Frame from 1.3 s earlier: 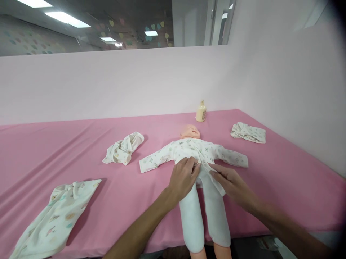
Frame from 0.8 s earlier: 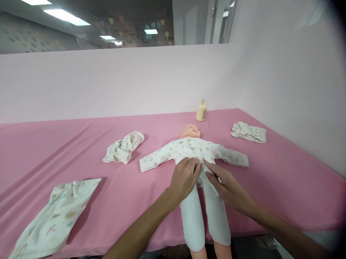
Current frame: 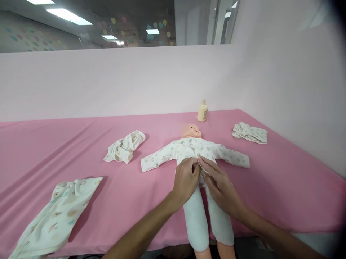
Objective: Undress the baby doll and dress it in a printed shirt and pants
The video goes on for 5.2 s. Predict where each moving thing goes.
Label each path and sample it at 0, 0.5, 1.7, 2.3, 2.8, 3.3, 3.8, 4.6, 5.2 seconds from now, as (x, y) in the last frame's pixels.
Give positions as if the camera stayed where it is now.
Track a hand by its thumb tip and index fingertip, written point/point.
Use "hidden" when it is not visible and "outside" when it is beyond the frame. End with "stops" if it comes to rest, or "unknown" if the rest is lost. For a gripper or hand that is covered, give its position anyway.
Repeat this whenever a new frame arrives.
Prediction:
left hand: (197, 163)/(198, 172) (198, 163)/(200, 165) (196, 157)/(195, 167) (198, 160)/(201, 159) (197, 162)/(203, 161) (200, 167)/(205, 165) stops
right hand: (205, 174)/(198, 157) (207, 177)/(199, 159) (206, 180)/(198, 162) (201, 169)/(199, 162) (199, 167)/(201, 157) (203, 161)/(200, 157) (208, 163)/(203, 156) (213, 167)/(211, 173) (213, 165)/(206, 163)

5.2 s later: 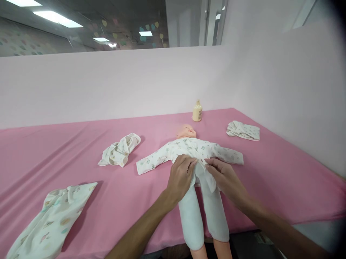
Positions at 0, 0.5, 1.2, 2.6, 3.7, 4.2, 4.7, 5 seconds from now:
left hand: (195, 162)/(199, 163) (194, 163)/(193, 165) (191, 155)/(186, 161) (195, 163)/(196, 165) (192, 162)/(197, 161) (193, 162)/(196, 160) (194, 158)/(193, 159) (192, 160)/(191, 155)
right hand: (206, 164)/(200, 162) (208, 165)/(201, 163) (207, 165)/(201, 164) (202, 165)/(194, 161) (199, 174)/(194, 159) (200, 172)/(194, 158) stops

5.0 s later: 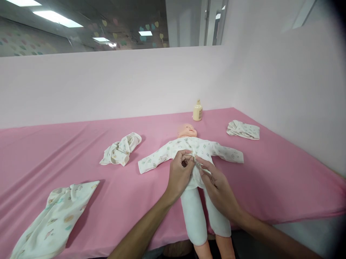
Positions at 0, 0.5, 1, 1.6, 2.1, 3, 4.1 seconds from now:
white printed baby shirt: (194, 153) (194, 152) (194, 153) (198, 156) (197, 157) (196, 155) (193, 160)
left hand: (193, 158)/(192, 153) (193, 157)/(190, 152) (195, 157)/(196, 156) (197, 169)/(195, 161) (176, 192)/(177, 180) (188, 190)/(192, 192) (175, 155)/(181, 157)
right hand: (203, 171)/(196, 157) (201, 172)/(193, 157) (204, 178)/(198, 159) (225, 190)/(217, 170) (226, 180)/(224, 175) (212, 190)/(208, 195) (214, 154)/(210, 157)

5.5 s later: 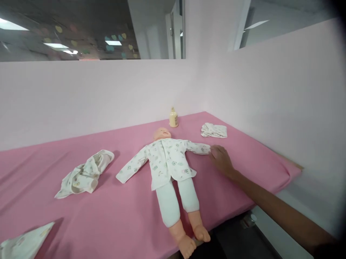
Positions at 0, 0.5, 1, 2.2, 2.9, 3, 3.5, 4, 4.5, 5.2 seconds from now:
white pants with green print: (214, 130) (216, 130) (218, 165) (211, 244) (208, 200) (210, 207) (171, 166) (164, 164) (172, 232) outside
right hand: (210, 153)/(208, 150) (219, 136)/(218, 135) (231, 150)/(223, 154) (202, 188)/(197, 168) (178, 143)/(186, 139) (179, 135)/(187, 130) (209, 96)/(224, 88) (216, 64)/(237, 66) (201, 111)/(208, 110) (228, 140)/(239, 134)

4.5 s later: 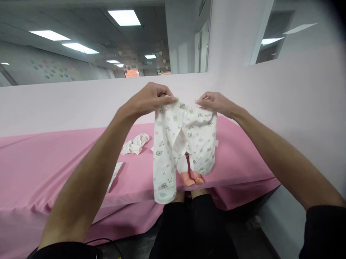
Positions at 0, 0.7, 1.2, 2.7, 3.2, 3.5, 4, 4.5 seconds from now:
baby doll: (185, 160) (185, 160) (185, 160) (185, 160) (186, 154) (184, 141) (185, 143) (182, 136)
white printed baby shirt: (179, 143) (179, 143) (179, 143) (179, 143) (182, 134) (182, 124) (183, 128) (181, 130)
white pants with green print: (184, 138) (187, 137) (191, 138) (192, 166) (187, 164) (186, 154) (187, 157) (186, 150)
left hand: (177, 100)/(172, 104) (169, 108)/(153, 109) (169, 110)/(152, 111) (177, 140)/(173, 143) (175, 134)/(173, 141) (176, 125)/(173, 131) (176, 128)/(174, 134) (170, 137)/(167, 142)
right hand: (197, 104)/(203, 105) (201, 110)/(210, 112) (202, 111)/(214, 112) (195, 137)/(197, 139) (190, 135)/(191, 138) unknown

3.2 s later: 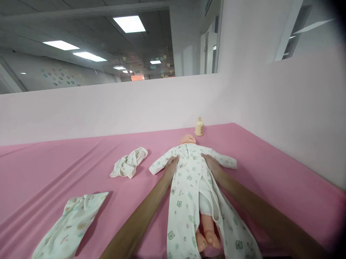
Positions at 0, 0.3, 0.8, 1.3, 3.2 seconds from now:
baby doll: (195, 180) (192, 158) (193, 161) (190, 160) (190, 160)
white printed baby shirt: (190, 153) (190, 139) (190, 144) (189, 149) (189, 149)
white pants with green print: (199, 204) (197, 185) (197, 186) (199, 193) (203, 228)
left hand: (181, 155)/(177, 163) (181, 141)/(178, 148) (181, 144)/(179, 151) (174, 168)/(168, 175) (186, 207)/(179, 211)

